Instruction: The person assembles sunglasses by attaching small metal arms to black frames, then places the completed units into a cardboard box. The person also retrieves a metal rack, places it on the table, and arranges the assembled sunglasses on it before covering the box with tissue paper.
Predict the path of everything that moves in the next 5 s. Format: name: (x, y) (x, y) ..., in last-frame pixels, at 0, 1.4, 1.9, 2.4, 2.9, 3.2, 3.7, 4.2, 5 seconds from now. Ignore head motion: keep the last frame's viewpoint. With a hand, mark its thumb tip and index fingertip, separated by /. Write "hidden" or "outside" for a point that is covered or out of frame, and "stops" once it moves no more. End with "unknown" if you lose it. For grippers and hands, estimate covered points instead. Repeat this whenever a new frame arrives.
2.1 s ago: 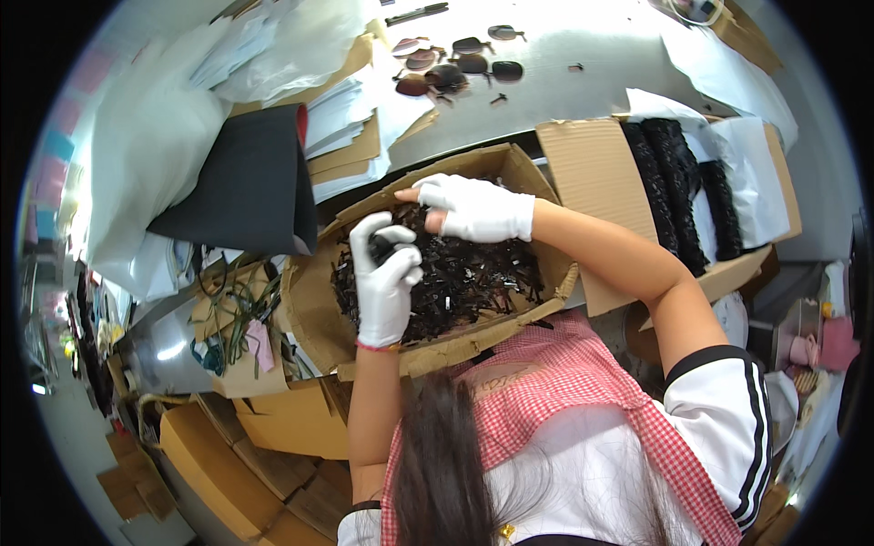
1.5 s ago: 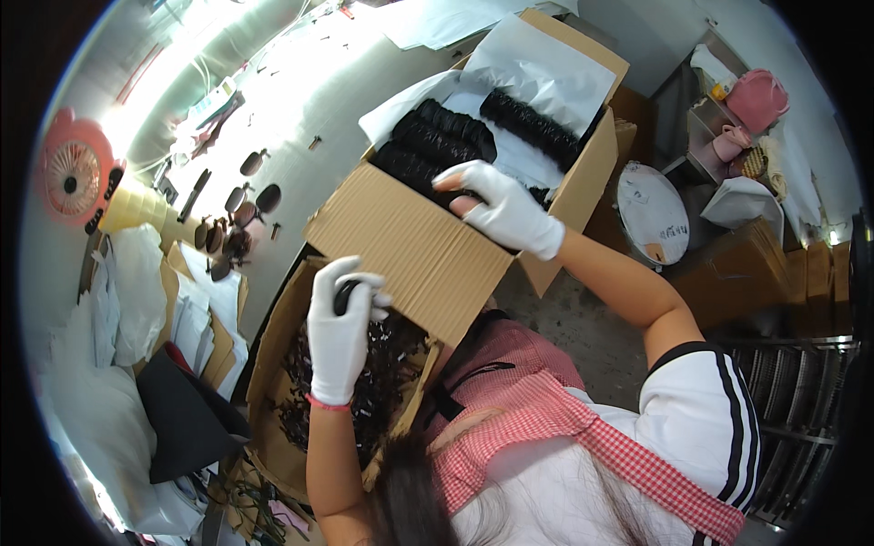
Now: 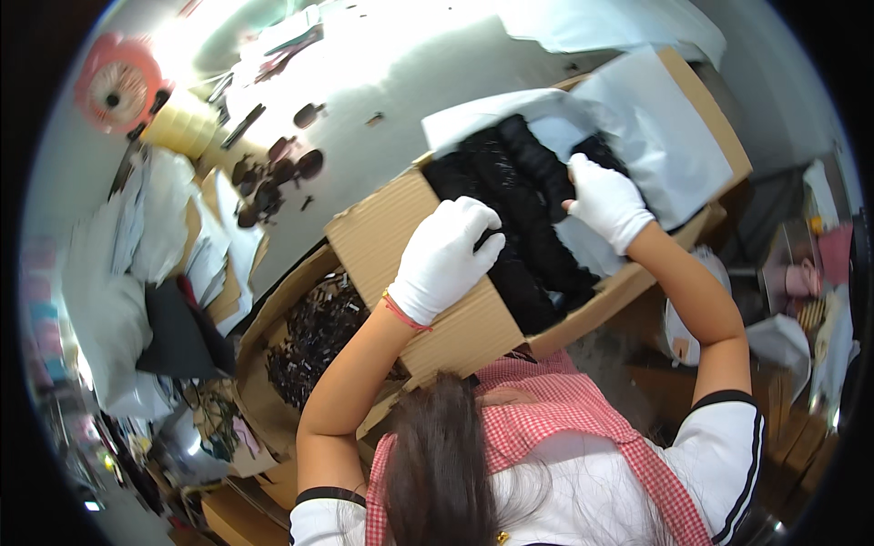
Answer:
dark sunglass lens: (310, 164) (286, 223) hidden hidden hidden hidden hidden hidden hidden
stack of dark lenses: hidden hidden (276, 255) (277, 291) (267, 277) (272, 294) (266, 292) (277, 298) (289, 333)
brown sunglass lens: (249, 214) (249, 214) (249, 214) (249, 214) (249, 214) (248, 214) (234, 257) hidden hidden
left hand: (494, 239)/(489, 226) (272, 222)/(287, 202) (257, 251)/(264, 232) (274, 283)/(268, 267) (240, 281)/(249, 261) (246, 289)/(253, 278) (241, 292)/(251, 270) (254, 286)/(257, 274) (309, 337)/(306, 315)
right hand: (565, 203)/(577, 179) (321, 111)/(322, 101) (278, 264)/(275, 242) (289, 198)/(282, 173) (260, 240)/(273, 231) (260, 220)/(266, 198) (252, 252)/(249, 249) (268, 275)/(250, 256) (276, 325)/(289, 309)

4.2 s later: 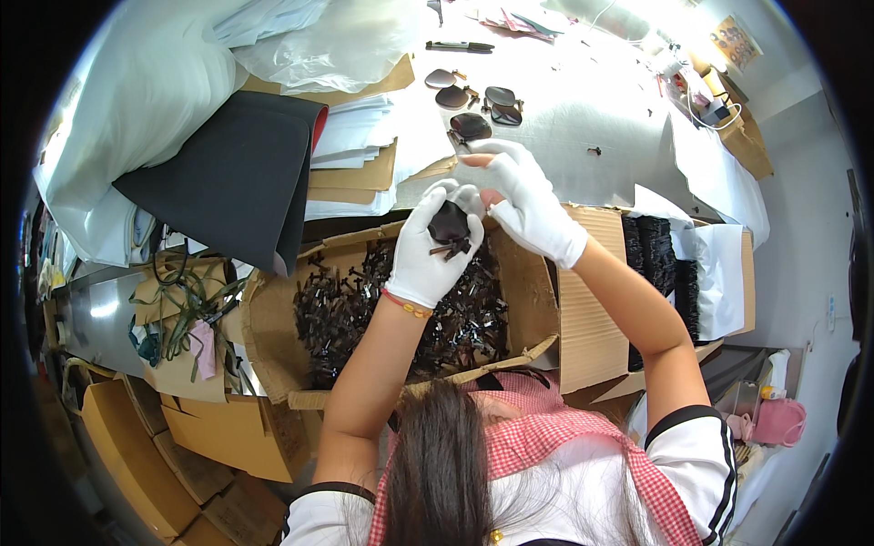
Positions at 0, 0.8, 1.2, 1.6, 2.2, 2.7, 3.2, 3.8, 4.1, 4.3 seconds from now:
stack of dark lenses: (449, 225) (470, 271) (486, 319) (469, 339) (431, 304) (517, 317) (674, 303) hidden hidden hidden
left hand: (427, 193)/(443, 185) (505, 289)/(491, 264) (504, 337)/(499, 335) (481, 351)/(483, 353) (435, 292)/(449, 311) (525, 305)/(522, 328) (657, 320)/(663, 303) (642, 295)/(669, 252) (637, 293)/(667, 250) (649, 289)/(671, 252)
right hand: (480, 199)/(476, 166) (476, 255)/(491, 247) (480, 289)/(480, 293) (475, 298)/(473, 318) (434, 283)/(441, 255) (535, 332)/(538, 315) (677, 305)/(680, 298) (661, 303)/(668, 291) stops

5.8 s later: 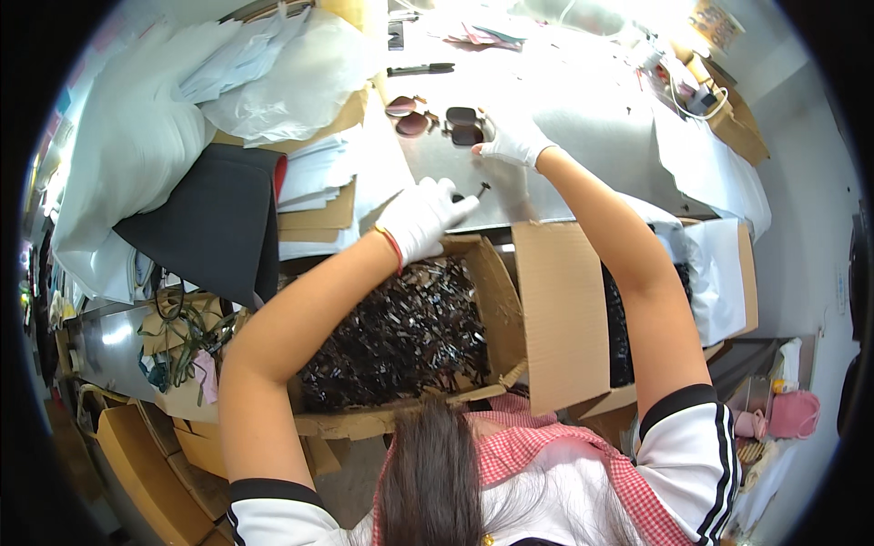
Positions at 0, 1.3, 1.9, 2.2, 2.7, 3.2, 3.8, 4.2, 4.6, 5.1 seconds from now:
dark sunglass lens: (462, 116) (412, 203) hidden hidden hidden hidden hidden hidden hidden hidden
stack of dark lenses: hidden (409, 217) (385, 262) (401, 257) (377, 241) (380, 209) (394, 207) (387, 194) (414, 206) (382, 208)
brown sunglass lens: (400, 106) (400, 106) (400, 106) (400, 106) (400, 106) (400, 106) (403, 106) (401, 116) (450, 107) (403, 163)
left hand: (438, 242)/(473, 201) (367, 185)/(397, 171) (374, 238)/(376, 246) (372, 229)/(383, 215) (382, 217)/(406, 220) (353, 170)/(395, 187) (379, 170)/(409, 187) (358, 161)/(405, 172) (390, 169)/(433, 191) (351, 177)/(402, 186)
right hand: (475, 147)/(482, 115) (429, 223)/(444, 199) (397, 272)/(403, 253) (417, 249)/(400, 241) (413, 142)/(428, 126) (419, 120)/(428, 121) (401, 118)/(426, 99) (410, 107)/(412, 108) (442, 114)/(465, 99) (411, 153)/(407, 146)

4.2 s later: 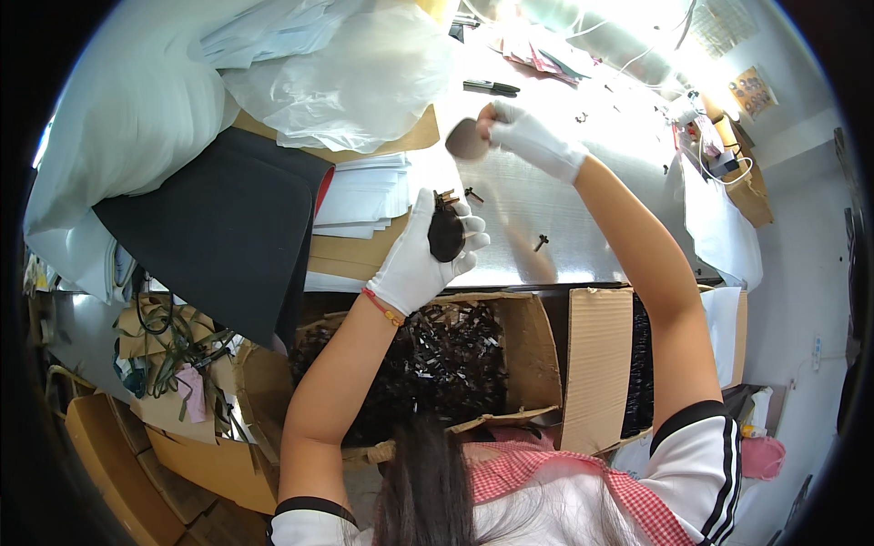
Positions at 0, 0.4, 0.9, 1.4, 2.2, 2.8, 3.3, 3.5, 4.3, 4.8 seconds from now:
stack of dark lenses: (445, 232) (477, 254) (442, 251) (489, 317) (487, 429) (484, 445) (467, 438) (464, 414) (486, 508) (471, 494)
brown sunglass lens: (466, 139) (509, 136) (473, 203) hidden hidden hidden hidden hidden hidden hidden
left hand: (417, 187)/(468, 209) (457, 206)/(498, 239) (411, 207)/(467, 228) (509, 330)/(526, 311) (499, 438)/(500, 425) (497, 457)/(498, 456) (474, 426)/(491, 424) (474, 408)/(487, 403) (499, 521)/(509, 511) (486, 493)/(495, 499)
right hand: (480, 133)/(478, 133) (501, 143)/(522, 129) (484, 193)/(477, 182) (469, 288)/(482, 273) (488, 404)/(456, 406) (471, 432)/(474, 434) (446, 404)/(451, 396) (440, 385)/(447, 372) (476, 496)/(462, 507) (458, 476)/(454, 475)

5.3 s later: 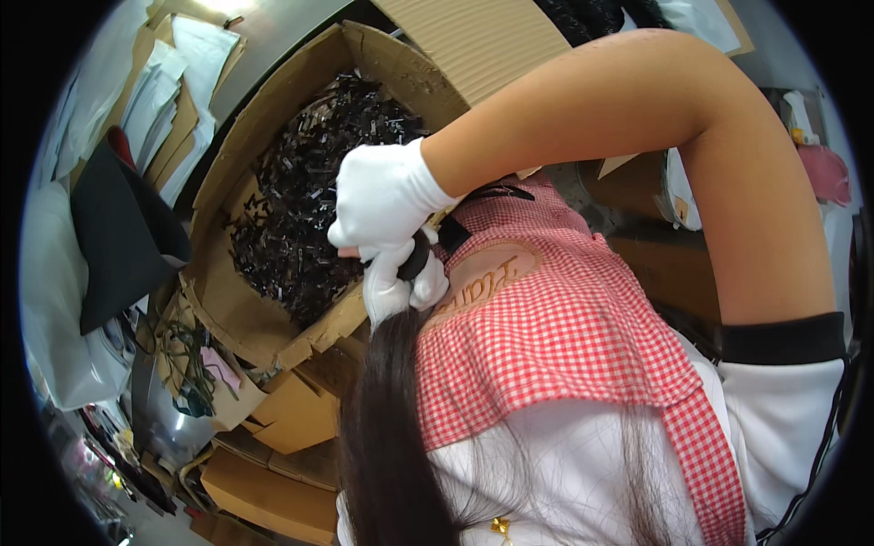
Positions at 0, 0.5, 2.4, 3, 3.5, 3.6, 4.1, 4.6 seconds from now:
stack of dark lenses: (414, 257) (379, 255) hidden hidden hidden hidden hidden hidden
tall metal shelf trolley: hidden hidden (714, 436) (714, 436) (719, 461) (718, 461) (711, 450) (731, 446)
left hand: (400, 236)/(428, 235) (409, 266)/(427, 255) (576, 19)/outside (720, 213)/(743, 203) (745, 367)/(759, 357) (757, 368)/(772, 358) (766, 363)/(769, 359) (770, 334)/(777, 331)
right hand: (366, 250)/(368, 232) (340, 183)/(323, 166) (690, 138)/(688, 133) (641, 410)/(635, 414) (632, 502)/(624, 508) (636, 505)/(627, 509) (638, 505)/(632, 499) (628, 490)/(621, 487)

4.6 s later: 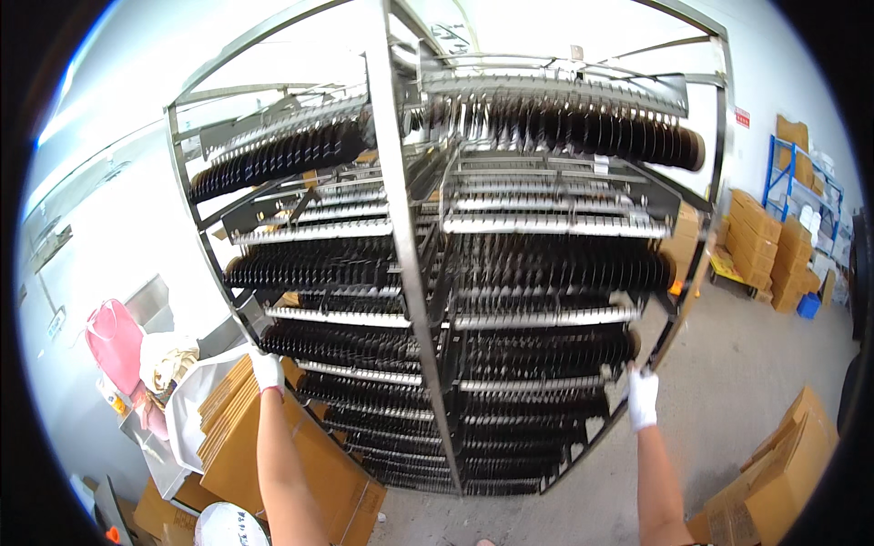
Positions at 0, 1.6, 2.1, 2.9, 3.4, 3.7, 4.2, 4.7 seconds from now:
tall metal shelf trolley: (430, 287) outside outside hidden hidden hidden hidden hidden

